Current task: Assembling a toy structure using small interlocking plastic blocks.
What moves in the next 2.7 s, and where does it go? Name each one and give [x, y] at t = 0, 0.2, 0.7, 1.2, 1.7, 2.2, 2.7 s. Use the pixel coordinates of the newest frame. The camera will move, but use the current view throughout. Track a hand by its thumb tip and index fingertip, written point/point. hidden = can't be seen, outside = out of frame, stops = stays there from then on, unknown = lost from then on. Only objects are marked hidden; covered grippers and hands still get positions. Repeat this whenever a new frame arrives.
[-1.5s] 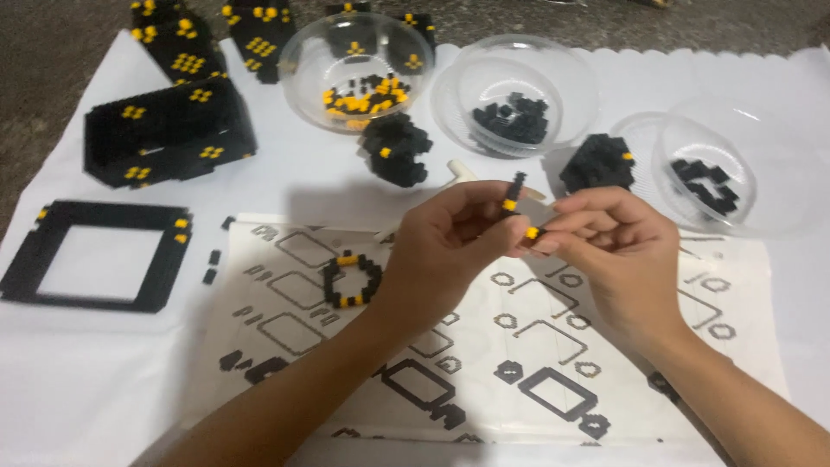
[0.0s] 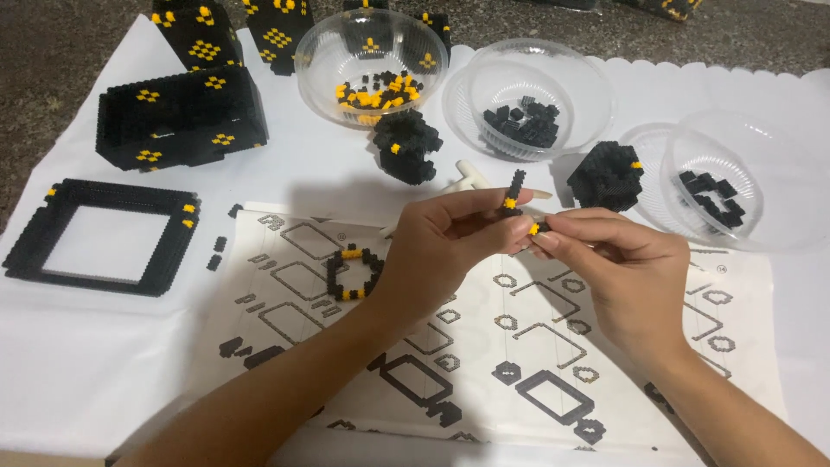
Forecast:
left hand: [524, 226]/[529, 203] [524, 223]/[527, 209] [524, 224]/[526, 213] [526, 226]/[530, 206] [524, 226]/[532, 203] [526, 231]/[531, 209] [516, 244]/[518, 240]
right hand: [544, 242]/[549, 224] [542, 246]/[548, 227] [542, 245]/[545, 230] [540, 251]/[549, 230] [541, 247]/[548, 234] [534, 249]/[543, 217] [523, 250]/[547, 214]

